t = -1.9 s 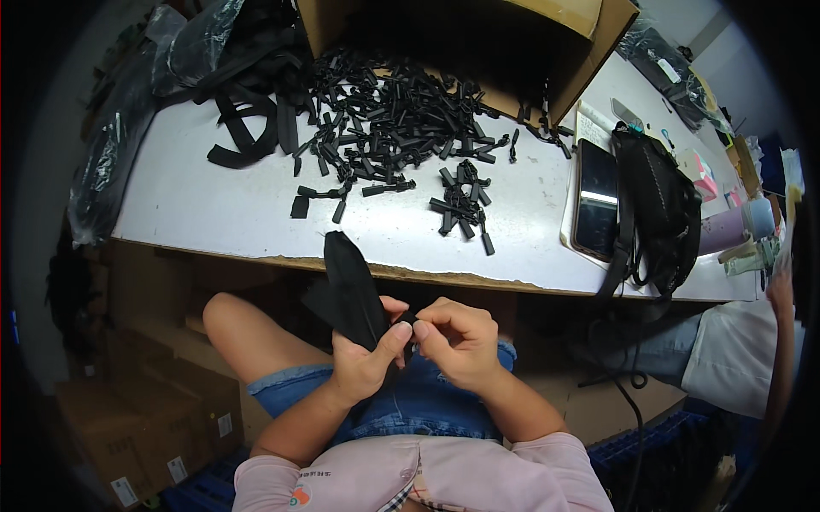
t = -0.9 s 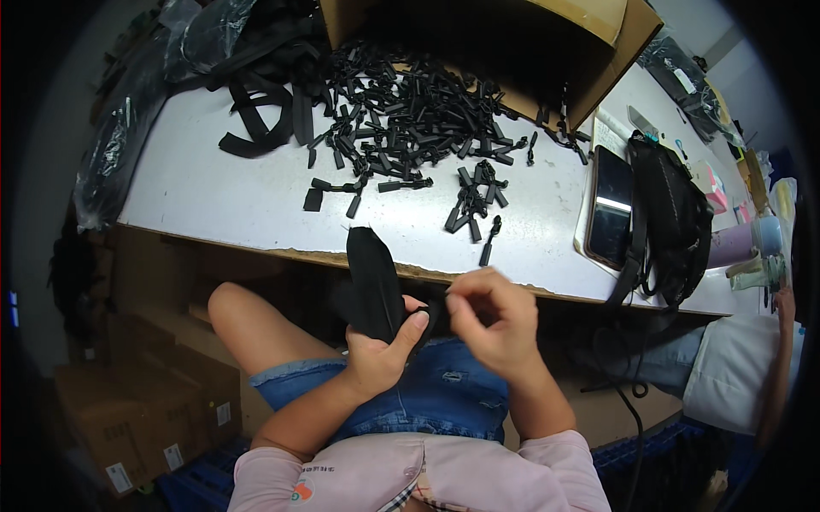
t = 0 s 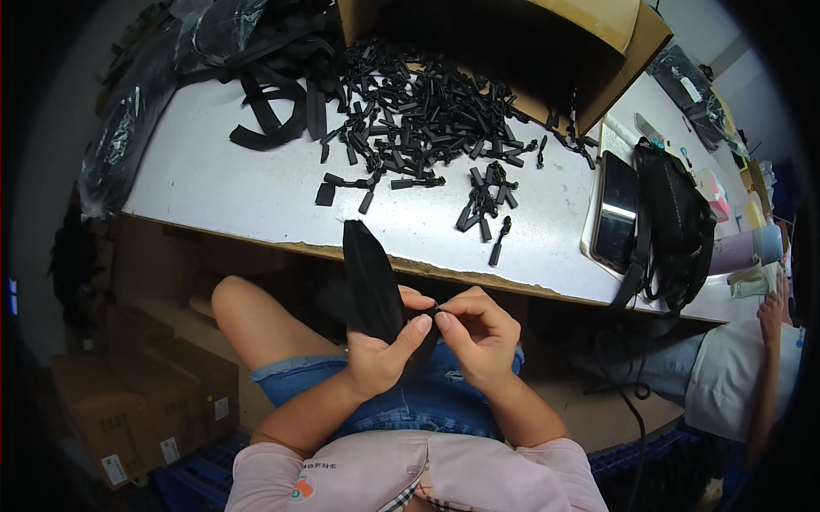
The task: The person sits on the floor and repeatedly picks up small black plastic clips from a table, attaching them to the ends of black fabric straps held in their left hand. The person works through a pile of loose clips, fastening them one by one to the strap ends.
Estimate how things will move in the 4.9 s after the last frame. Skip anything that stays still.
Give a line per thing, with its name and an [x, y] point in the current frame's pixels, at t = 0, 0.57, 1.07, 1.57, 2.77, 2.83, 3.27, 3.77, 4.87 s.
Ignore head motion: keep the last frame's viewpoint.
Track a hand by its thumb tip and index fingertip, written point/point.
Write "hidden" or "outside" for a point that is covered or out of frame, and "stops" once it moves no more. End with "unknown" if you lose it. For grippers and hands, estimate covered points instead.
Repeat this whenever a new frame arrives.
bunch of black fabric straps: [374, 292] [377, 286] [375, 287] [377, 283] [383, 285] [379, 288] [380, 288] [398, 351] [377, 290]
black plastic zipper clip: [500, 242] [500, 242] [500, 242] [500, 242] [500, 242] [500, 242] [500, 242] [500, 242] [434, 288]
left hand: [426, 319]/[424, 297] [425, 322]/[425, 303] [425, 316]/[426, 298] [421, 320]/[426, 311] [423, 314]/[427, 307] [422, 315]/[425, 305] [426, 315]/[424, 302] [432, 337]/[435, 325] [428, 319]/[426, 304]

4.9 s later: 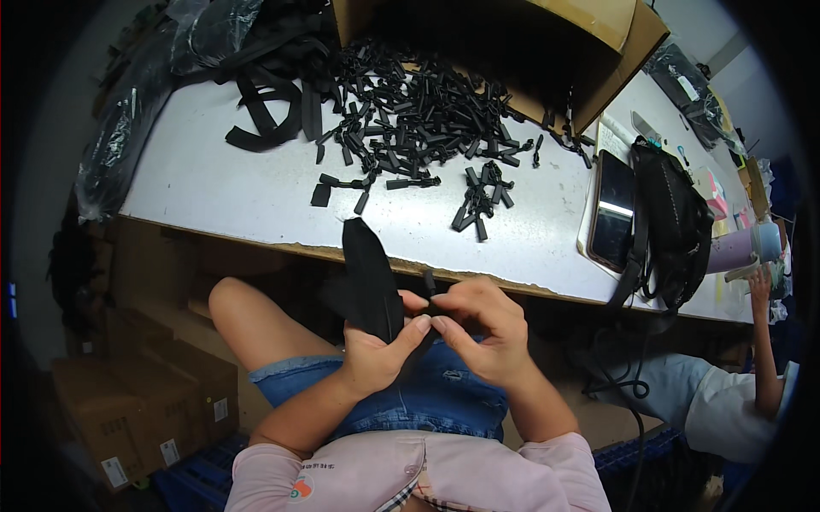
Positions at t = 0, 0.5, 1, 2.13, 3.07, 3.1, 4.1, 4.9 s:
black plastic zipper clip: [430, 288] [436, 316] [435, 313] hidden hidden hidden hidden hidden
left hand: [424, 320]/[422, 304] [423, 322]/[426, 305] [429, 317]/[432, 301] [410, 321]/[412, 316] [419, 328]/[419, 317] [420, 330]/[421, 319] [402, 301]/[405, 298] [416, 307]/[418, 296]
right hand: [444, 317]/[446, 306] [442, 321]/[445, 320] [436, 319]/[444, 316] [418, 354]/[426, 341] [432, 327]/[434, 325] [431, 328]/[434, 326] [467, 223]/[478, 221] [486, 215]/[493, 208]

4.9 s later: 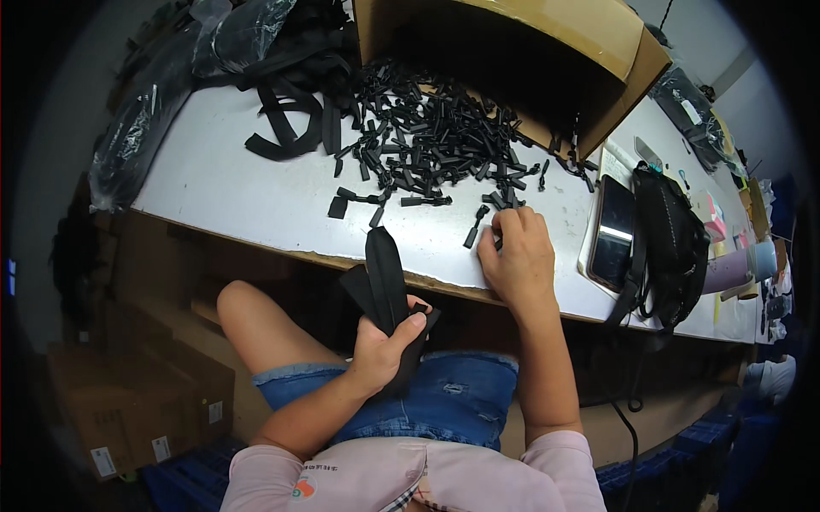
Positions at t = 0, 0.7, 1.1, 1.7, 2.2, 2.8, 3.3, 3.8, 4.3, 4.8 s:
bunch of black fabric straps: [384, 292] [388, 294] [383, 292] [391, 305] [391, 307] [410, 310] [389, 297] [382, 298] [382, 302] [376, 295]
black plastic zipper clip: hidden hidden [536, 227] [435, 309] [432, 310] [455, 298] [436, 296] [437, 326] stops
left hand: [424, 317]/[426, 307] [424, 316]/[426, 307] [421, 317]/[423, 309] [434, 329]/[433, 318] [431, 326]/[428, 315] [437, 329]/[434, 322] [429, 325]/[430, 307] [426, 333]/[432, 317] [430, 329]/[435, 313] [422, 333]/[426, 320]
right hand: [493, 234]/[500, 227] [515, 223]/[528, 215] [531, 219]/[533, 214] [453, 324]/[455, 309] [446, 321]/[444, 306] [453, 328]/[449, 315] [444, 325]/[448, 313] [444, 331]/[445, 331] [437, 332]/[442, 330] [437, 340]/[442, 332]

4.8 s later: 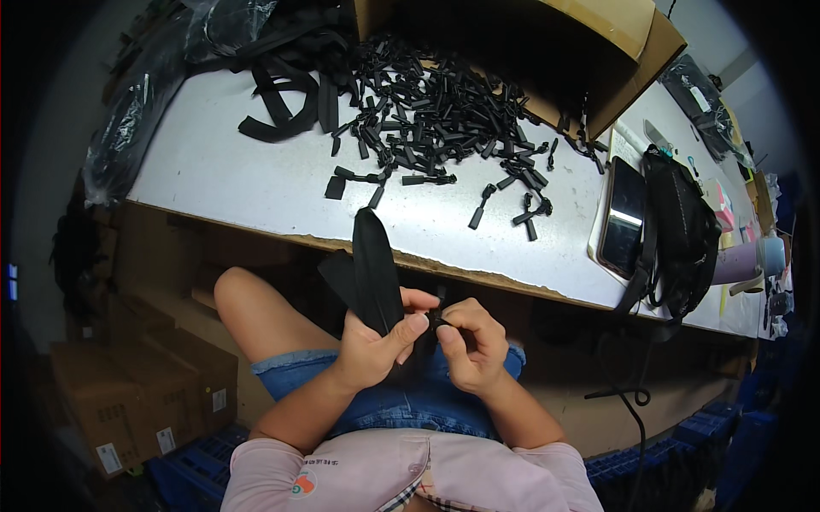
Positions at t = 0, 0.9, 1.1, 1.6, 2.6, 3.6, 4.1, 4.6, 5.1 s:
bunch of black fabric straps: [374, 282] [434, 310] [412, 313] [435, 301] [382, 286] [401, 288] [394, 293] [405, 297] [392, 289]
black plastic zipper clip: hidden hidden hidden hidden hidden [524, 234] [444, 308] [446, 316] [444, 306]
black plastic zipper clip: [529, 215] [529, 215] [529, 215] [529, 215] [498, 244] stops
left hand: [423, 322]/[427, 308] [423, 326]/[443, 343] [408, 309]/[436, 314] [434, 329]/[440, 339] [426, 311]/[426, 300] [438, 318]/[442, 310] [440, 319]/[440, 306] [442, 325]/[442, 314] [438, 321]/[434, 302]
right hand: [439, 328]/[444, 320] [466, 284]/[458, 274] [476, 289]/[471, 269] [475, 291]/[477, 270] [468, 277]/[495, 227] [529, 240]/[537, 232] [456, 315]/[455, 297] [460, 324]/[457, 310] [454, 318]/[457, 305]

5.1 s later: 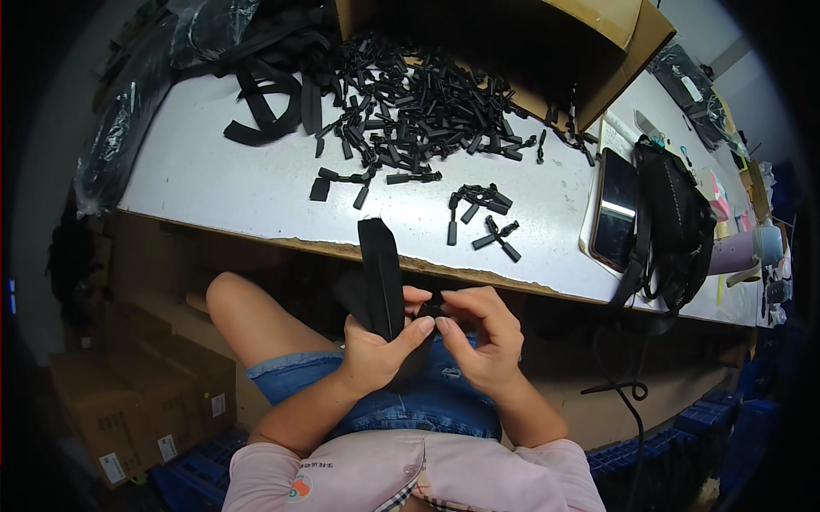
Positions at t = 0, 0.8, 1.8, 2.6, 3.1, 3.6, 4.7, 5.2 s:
bunch of black fabric straps: [382, 289] [384, 287] [389, 294] [408, 301] [391, 293] [387, 296] [379, 300] [387, 298]
black plastic zipper clip: [492, 237] [492, 237] [492, 237] [492, 237] [492, 237] [492, 237] [435, 306] [435, 317]
left hand: [428, 320]/[425, 301] [424, 321]/[427, 305] [424, 326]/[427, 310] [414, 320]/[422, 326] [419, 321]/[424, 311] [422, 316]/[423, 311] [424, 318]/[424, 301] [424, 321]/[429, 305]
right hand: [445, 317]/[448, 304] [439, 320]/[440, 317] [436, 328]/[432, 327] [437, 310]/[457, 274] [436, 318]/[434, 318] [474, 286]/[472, 272] [437, 323]/[443, 314] [441, 318]/[444, 318]

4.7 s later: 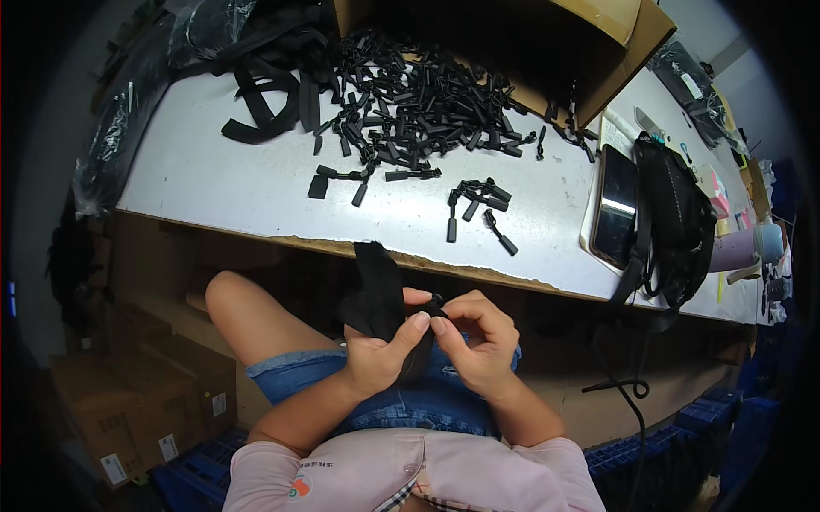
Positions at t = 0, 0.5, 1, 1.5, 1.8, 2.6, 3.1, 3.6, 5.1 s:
bunch of black fabric straps: [378, 298] [386, 296] [389, 296] [383, 288] [411, 290] [382, 288] [382, 337] [379, 293] [403, 299]
black plastic zipper clip: [501, 236] [501, 236] [501, 236] [501, 236] [501, 236] [501, 236] [501, 236] [497, 259] [432, 321]
left hand: [423, 316]/[423, 300] [423, 320]/[428, 303] [422, 316]/[426, 299] [409, 308]/[414, 303] [408, 314]/[420, 292] [402, 310]/[409, 285] [420, 328]/[424, 318] [413, 305]/[411, 298] [423, 324]/[421, 316]
right hand: [436, 321]/[442, 312] [440, 316]/[444, 316] [433, 319]/[433, 318] [417, 350]/[418, 336] [412, 325]/[414, 309] [428, 325]/[434, 317] [429, 323]/[427, 319] [477, 249]/[472, 241] [443, 314]/[437, 309]

